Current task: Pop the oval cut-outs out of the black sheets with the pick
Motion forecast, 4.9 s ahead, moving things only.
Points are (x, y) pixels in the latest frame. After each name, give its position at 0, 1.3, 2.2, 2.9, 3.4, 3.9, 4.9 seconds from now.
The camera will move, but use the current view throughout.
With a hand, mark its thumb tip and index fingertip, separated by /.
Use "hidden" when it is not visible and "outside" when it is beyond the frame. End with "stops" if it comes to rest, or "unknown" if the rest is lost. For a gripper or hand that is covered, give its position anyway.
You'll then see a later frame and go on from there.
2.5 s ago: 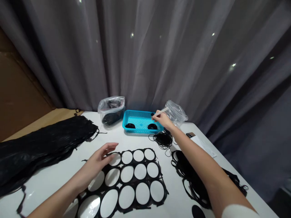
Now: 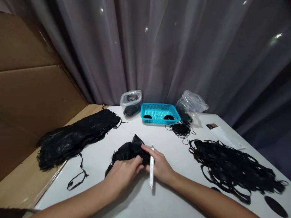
black sheet with oval cut-outs: (130, 155) (150, 158) (146, 154) stops
white pick: (152, 167) (176, 140) (190, 136) (183, 150) (198, 152) (195, 151) (214, 144)
left hand: (138, 165)/(138, 165) (133, 134)/(129, 134) (177, 159)/(178, 146) (177, 159)/(178, 146) (175, 170)/(182, 160) (176, 170)/(183, 160) (177, 172)/(183, 162)
right hand: (144, 167)/(140, 147) (168, 135)/(173, 136) (180, 140)/(181, 141) (181, 141)/(180, 142) (186, 153)/(190, 157) (184, 153)/(186, 155) (201, 143)/(198, 145)

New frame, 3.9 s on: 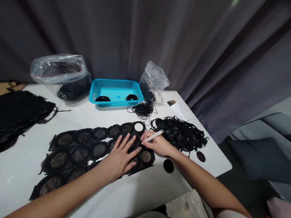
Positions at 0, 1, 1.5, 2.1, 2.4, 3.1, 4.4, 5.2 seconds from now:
white pick: (153, 137) (169, 128) (160, 155) (159, 160) (153, 156) (192, 137) (155, 138) (139, 142)
left hand: (135, 161)/(141, 149) (135, 163)/(141, 151) (136, 180)/(146, 166) (136, 179)/(147, 166) (135, 179)/(146, 166) (125, 188)/(132, 170) (123, 191)/(133, 175) unknown
right hand: (143, 142)/(144, 143) (158, 128)/(156, 131) (148, 161)/(154, 164) (148, 162)/(149, 167) (151, 157)/(147, 159) (179, 133)/(177, 135) (147, 141)/(144, 144) (130, 147)/(133, 150)

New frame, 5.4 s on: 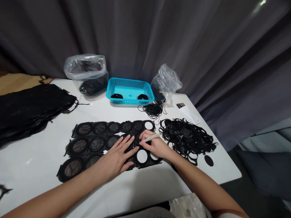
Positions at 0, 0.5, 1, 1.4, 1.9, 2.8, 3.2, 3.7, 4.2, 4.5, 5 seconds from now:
white pick: (150, 138) (160, 118) (147, 122) (142, 131) (139, 120) (134, 124) (147, 111) (137, 140) (136, 139) (139, 136) (139, 137)
black oval cut-out: hidden hidden hidden hidden (125, 128) (131, 120) (134, 117) hidden hidden hidden hidden
left hand: (132, 161)/(140, 148) (134, 158)/(139, 143) (135, 147)/(138, 133) (134, 146)/(138, 133) (128, 149)/(128, 133) (125, 150)/(127, 135) (125, 150)/(126, 136) (121, 165)/(127, 151) (120, 166)/(128, 151) (120, 165)/(126, 147) (120, 164)/(125, 144)
right hand: (141, 143)/(143, 146) (151, 118)/(149, 120) (138, 126)/(142, 129) (138, 130)/(137, 132) (133, 120)/(132, 123) (125, 130)/(128, 132) (138, 114)/(138, 118) (128, 142)/(128, 145) (126, 145)/(128, 147) (128, 143)/(132, 146) (127, 145)/(130, 148)

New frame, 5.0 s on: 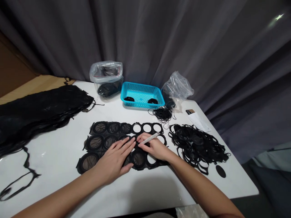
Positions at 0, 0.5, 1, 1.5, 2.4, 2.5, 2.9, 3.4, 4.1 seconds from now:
white pick: (151, 138) (147, 150) (155, 152) (153, 158) (159, 139) (143, 151) (137, 159) (130, 172) (136, 140)
left hand: (131, 162)/(137, 143) (129, 169)/(137, 152) (131, 185)/(139, 167) (132, 186)/(139, 169) (130, 188)/(136, 170) (126, 189)/(130, 170) (120, 194)/(123, 174) (119, 191)/(124, 173) (118, 165)/(124, 151)
right hand: (139, 145)/(142, 147) (139, 146)/(136, 148) (145, 152)/(143, 154) (141, 165)/(146, 169) (148, 138)/(146, 141) (136, 150)/(134, 154) (125, 168)/(126, 170) (123, 173)/(123, 176) (125, 146)/(128, 149)

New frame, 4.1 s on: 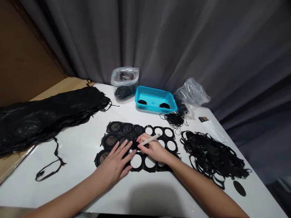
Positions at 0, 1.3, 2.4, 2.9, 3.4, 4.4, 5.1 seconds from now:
white pick: (149, 140) (237, 146) (235, 150) (148, 123) (147, 125) (169, 117) (147, 140)
left hand: (131, 163)/(137, 150) (130, 164)/(136, 150) (129, 153)/(131, 138) (133, 150)/(135, 137) (132, 150)/(135, 137) (130, 151)/(132, 136) (128, 164)/(134, 151)
right hand: (139, 145)/(142, 149) (208, 136)/(206, 142) (214, 138)/(214, 142) (138, 128)/(140, 130) (137, 130)/(139, 131) (158, 116)/(158, 120) (137, 145)/(141, 147)

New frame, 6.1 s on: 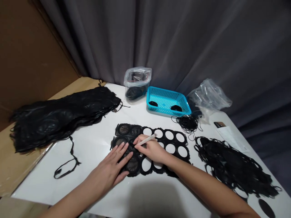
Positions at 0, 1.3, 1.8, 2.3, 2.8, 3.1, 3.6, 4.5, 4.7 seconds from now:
white pick: (145, 140) (144, 126) (144, 127) (144, 128) (150, 111) (158, 105) (170, 102) (129, 125) (125, 136)
black oval cut-out: (135, 130) hidden hidden hidden (140, 119) (146, 114) (155, 107) hidden hidden
left hand: (127, 169)/(134, 154) (131, 149)/(135, 137) (131, 150)/(135, 138) (131, 150)/(135, 138) (130, 149)/(133, 138) (125, 151)/(129, 138) (123, 150)/(126, 136) (120, 149)/(120, 137) (119, 149)/(120, 137)
right hand: (136, 145)/(138, 148) (135, 132)/(137, 134) (135, 132)/(138, 135) (135, 133)/(138, 136) (143, 111)/(143, 115) (148, 110)/(151, 113) (158, 104)/(160, 109) (120, 132)/(120, 133) (119, 136)/(118, 138)

